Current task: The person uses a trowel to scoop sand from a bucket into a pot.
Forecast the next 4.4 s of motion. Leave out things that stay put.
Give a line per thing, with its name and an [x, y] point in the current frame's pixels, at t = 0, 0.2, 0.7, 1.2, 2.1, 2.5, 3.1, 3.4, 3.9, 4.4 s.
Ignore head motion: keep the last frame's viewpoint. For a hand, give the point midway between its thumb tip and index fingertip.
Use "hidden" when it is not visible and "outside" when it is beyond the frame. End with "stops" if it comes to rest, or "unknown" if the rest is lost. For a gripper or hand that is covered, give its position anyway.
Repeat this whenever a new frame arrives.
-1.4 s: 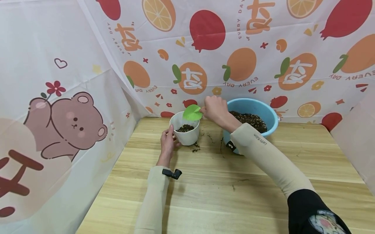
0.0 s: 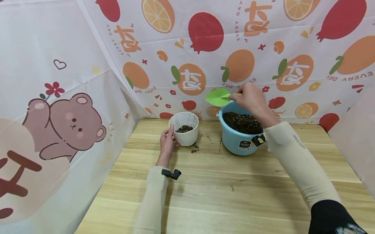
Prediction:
green leaf-shaped trowel: [221, 98] [226, 97] [237, 97] [247, 103] [256, 115] [257, 118] [256, 122] [255, 123] [252, 124] [249, 124]
right hand: [226, 100] [231, 100] [242, 101] [252, 106] [262, 116] [262, 119] [261, 123] [260, 124] [256, 125] [253, 126]

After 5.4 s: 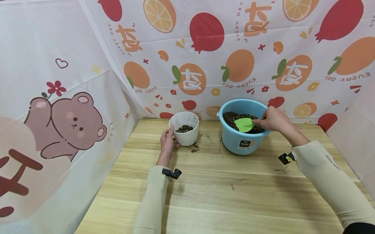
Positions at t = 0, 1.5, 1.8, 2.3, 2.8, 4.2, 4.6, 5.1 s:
right hand: [251, 126] [244, 126] [243, 127] [243, 128] [241, 130] [243, 130] [244, 128] [249, 126]

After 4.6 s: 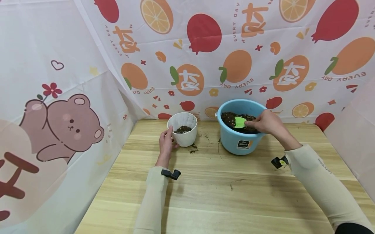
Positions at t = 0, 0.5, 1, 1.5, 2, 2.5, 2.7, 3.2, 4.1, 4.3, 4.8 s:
green leaf-shaped trowel: [241, 122] [244, 119] [245, 118] [245, 116] [246, 114] [244, 111] [241, 110] [235, 108] [223, 107] [220, 108] [215, 109]
right hand: [243, 129] [247, 126] [247, 125] [247, 123] [249, 121] [247, 118] [245, 116] [239, 114] [227, 112] [225, 112] [219, 112]

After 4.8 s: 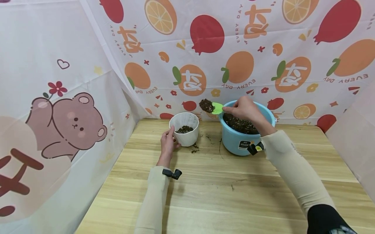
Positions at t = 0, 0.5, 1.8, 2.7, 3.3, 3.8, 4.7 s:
green leaf-shaped trowel: [217, 109] [209, 111] [199, 114] [194, 120] [191, 122] [189, 124] [188, 124]
right hand: [221, 112] [213, 114] [201, 117] [194, 121] [191, 123] [188, 125] [185, 124]

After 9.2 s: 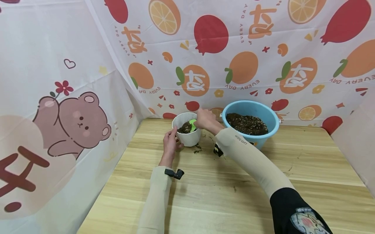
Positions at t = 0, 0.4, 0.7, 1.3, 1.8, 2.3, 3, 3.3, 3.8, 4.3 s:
green leaf-shaped trowel: [193, 125] [193, 125] [192, 124] [192, 122] [192, 120] [192, 119] [193, 117] [194, 115] [195, 111] [208, 100]
right hand: [187, 123] [188, 122] [189, 122] [189, 120] [190, 118] [191, 117] [192, 116] [194, 115] [199, 112] [211, 103]

